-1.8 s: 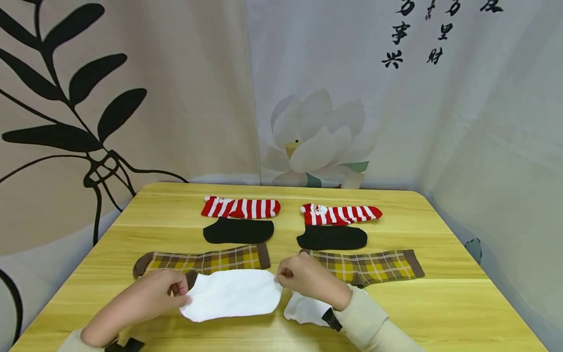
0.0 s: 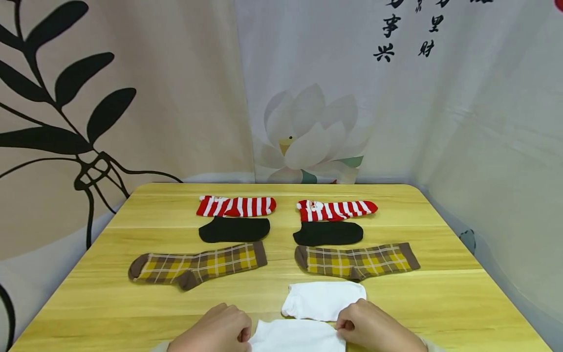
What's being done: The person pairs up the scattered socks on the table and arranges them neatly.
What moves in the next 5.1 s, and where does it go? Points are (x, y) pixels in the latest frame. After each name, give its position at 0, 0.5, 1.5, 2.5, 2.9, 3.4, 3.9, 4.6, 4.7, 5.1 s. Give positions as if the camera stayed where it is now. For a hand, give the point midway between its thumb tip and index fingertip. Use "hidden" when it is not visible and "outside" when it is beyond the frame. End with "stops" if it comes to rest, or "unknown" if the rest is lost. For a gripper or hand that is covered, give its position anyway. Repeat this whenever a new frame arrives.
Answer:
white ankle sock: (323, 299) (323, 299) (323, 299) (324, 300) (324, 299) (324, 300) (325, 298) (317, 299) (315, 302) (302, 319)
left hand: (237, 344) (240, 345) (282, 282) (291, 293) (289, 292) (289, 292) (289, 288) (285, 285) (281, 288) (268, 304)
right hand: (334, 336) (330, 336) (353, 290) (353, 292) (353, 294) (355, 291) (355, 287) (351, 288) (349, 291) (339, 306)

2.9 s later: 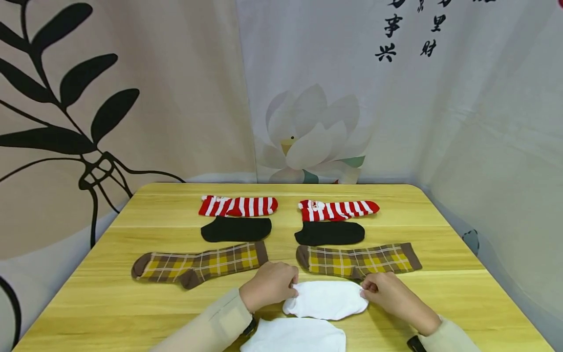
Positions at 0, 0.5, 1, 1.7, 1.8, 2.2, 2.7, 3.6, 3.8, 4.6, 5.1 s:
white ankle sock: (325, 299) (325, 300) (326, 298) (318, 299) (316, 302) (302, 319) (293, 335) (293, 340) stops
left hand: (290, 292) (290, 292) (291, 287) (286, 285) (282, 288) (269, 303) (257, 320) (254, 335) (254, 334) (248, 324) (213, 284)
right hand: (354, 294) (356, 291) (356, 287) (352, 288) (350, 291) (340, 306) (329, 326) (326, 335) (326, 335) (325, 328) (295, 290)

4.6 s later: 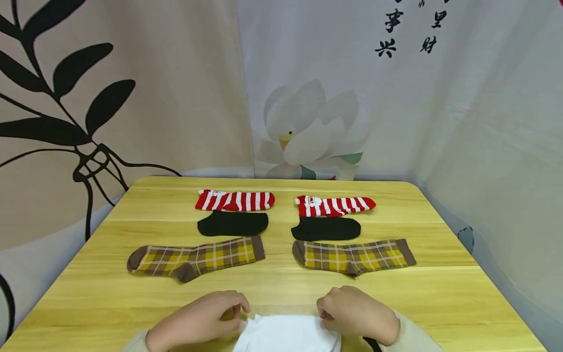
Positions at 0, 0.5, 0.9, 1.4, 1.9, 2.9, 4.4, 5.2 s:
brown and yellow plaid sock: (197, 258) (197, 258) (197, 258) (197, 258) (197, 258) (197, 257) (197, 258) (211, 259)
left hand: (243, 318) (209, 278) (191, 268) (170, 251) (155, 246) (136, 252) (132, 259) (145, 255)
right hand: (320, 323) (291, 285) (283, 273) (273, 247) (262, 239) (253, 242) (254, 246) (270, 242)

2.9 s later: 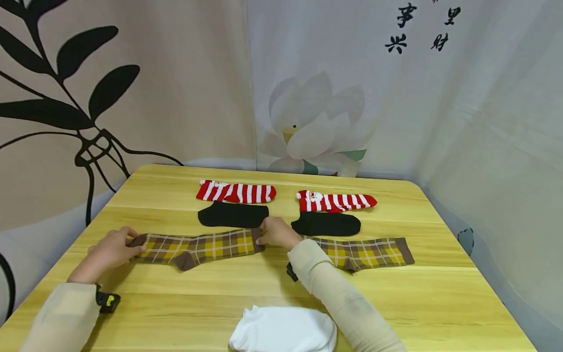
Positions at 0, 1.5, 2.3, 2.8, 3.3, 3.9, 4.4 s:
brown and yellow plaid sock: (197, 248) (197, 250) (211, 251) (226, 254) (244, 257) (262, 269) (279, 276)
left hand: (137, 240) (132, 247) (145, 244) (158, 244) (179, 245) (200, 253) (216, 257)
right hand: (253, 235) (253, 239) (269, 236) (284, 243) (301, 246) (322, 258) (338, 268)

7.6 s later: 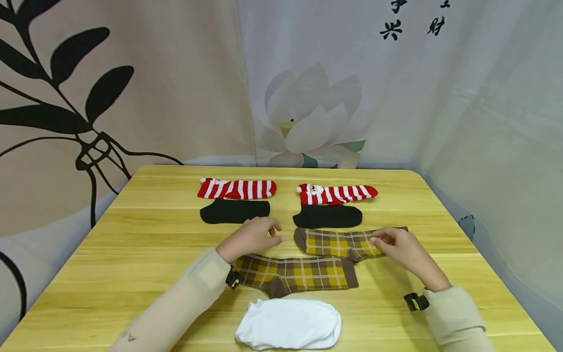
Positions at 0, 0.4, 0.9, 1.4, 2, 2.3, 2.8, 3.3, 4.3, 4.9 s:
left hand: (278, 235) (289, 235) (293, 233) (299, 232) (299, 238) (297, 237) (296, 236) stops
right hand: (365, 238) (378, 234) (391, 233) (396, 235) (395, 232) (394, 233) (397, 234) (398, 236) (399, 236) (402, 232)

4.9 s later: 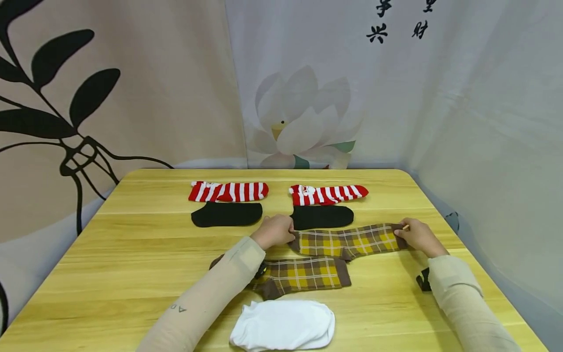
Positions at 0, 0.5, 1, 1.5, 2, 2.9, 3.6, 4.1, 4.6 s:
brown and yellow plaid sock: (348, 241) (349, 240) (348, 236) (345, 232) (340, 232) (317, 237) (295, 248) (283, 262) (280, 269)
left hand: (286, 236) (288, 233) (287, 229) (284, 224) (278, 224) (250, 229) (225, 240) (213, 251) (210, 257)
right hand: (392, 230) (394, 228) (394, 224) (392, 217) (389, 217) (371, 221) (352, 231) (341, 242) (337, 249)

